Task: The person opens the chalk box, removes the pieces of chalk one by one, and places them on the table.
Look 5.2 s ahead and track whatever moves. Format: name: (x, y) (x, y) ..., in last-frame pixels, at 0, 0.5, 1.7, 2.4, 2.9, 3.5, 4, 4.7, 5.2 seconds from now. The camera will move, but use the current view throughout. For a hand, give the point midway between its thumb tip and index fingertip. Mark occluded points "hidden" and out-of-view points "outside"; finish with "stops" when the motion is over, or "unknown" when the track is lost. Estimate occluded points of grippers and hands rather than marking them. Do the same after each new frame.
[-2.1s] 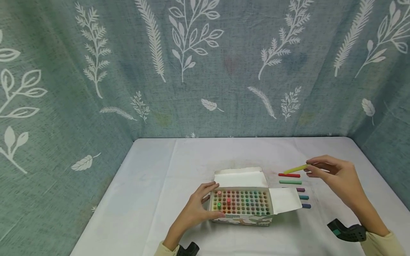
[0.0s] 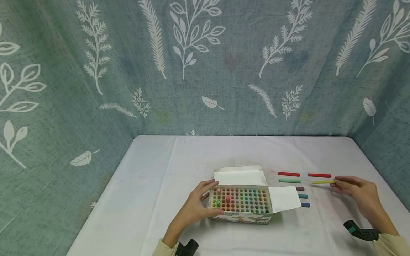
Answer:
right hand: (324, 178) (323, 180) (324, 175) (303, 170) (286, 173) (269, 178) (253, 184) (234, 192) (221, 197)

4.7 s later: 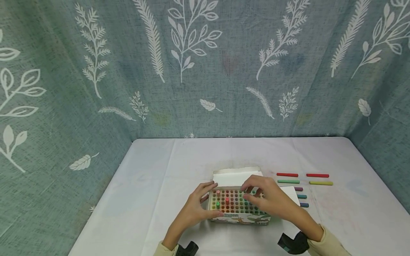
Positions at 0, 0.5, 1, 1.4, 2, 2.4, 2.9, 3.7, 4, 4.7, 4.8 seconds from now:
coral red chalk stick: (227, 201) (227, 201) (227, 200) (227, 199) (232, 194) (240, 190) (255, 184) (284, 178) (296, 177) (314, 180) (316, 181)
right hand: (233, 194) (220, 198) (217, 202) (216, 198) (223, 189) (234, 184) (250, 178) (284, 172) (297, 172) (316, 173) (318, 174)

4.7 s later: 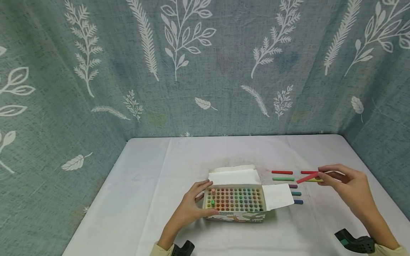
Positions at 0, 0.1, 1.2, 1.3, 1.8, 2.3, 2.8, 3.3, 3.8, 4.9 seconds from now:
coral red chalk stick: (307, 178) (309, 179) (317, 185) stops
right hand: (310, 171) (311, 172) (319, 181) (320, 183) (322, 185) (321, 182) (309, 174) (289, 174) (271, 176) (223, 192)

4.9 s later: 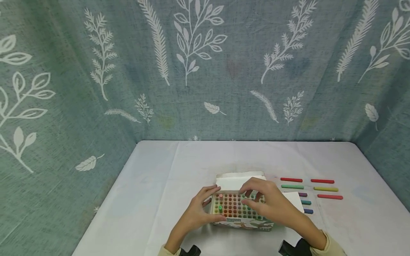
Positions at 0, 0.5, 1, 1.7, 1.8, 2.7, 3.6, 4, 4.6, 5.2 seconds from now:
light pink chalk stick: (220, 196) (220, 196) (221, 197) (222, 195) (222, 194) (233, 190) (264, 183) (282, 179) (305, 180) (326, 189)
right hand: (232, 197) (219, 197) (212, 197) (211, 195) (211, 194) (225, 185) (263, 177) (283, 173) (307, 175) (329, 182)

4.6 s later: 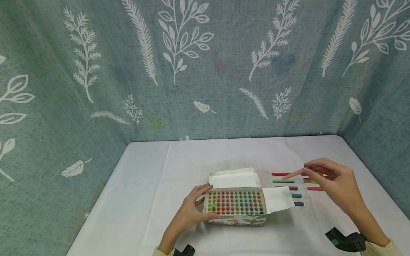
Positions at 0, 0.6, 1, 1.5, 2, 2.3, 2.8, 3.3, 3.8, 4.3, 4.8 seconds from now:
light pink chalk stick: (293, 174) (314, 182) (321, 187) (322, 192) (321, 195) stops
right hand: (295, 169) (316, 176) (322, 180) (323, 185) (322, 189) (325, 190) (323, 192) (323, 191) (305, 182) (280, 183) (252, 190)

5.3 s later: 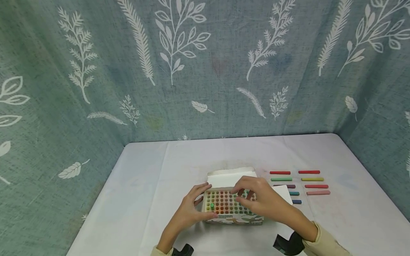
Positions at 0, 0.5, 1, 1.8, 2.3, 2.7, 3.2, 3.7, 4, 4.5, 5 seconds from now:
bright green chalk stick: (212, 206) (212, 206) (212, 206) (212, 204) (214, 203) (223, 197) (240, 191) (257, 186) (271, 183) (286, 183) (297, 186)
right hand: (225, 197) (210, 201) (204, 203) (201, 207) (202, 197) (215, 191) (236, 185) (254, 180) (268, 178) (286, 177) (298, 179)

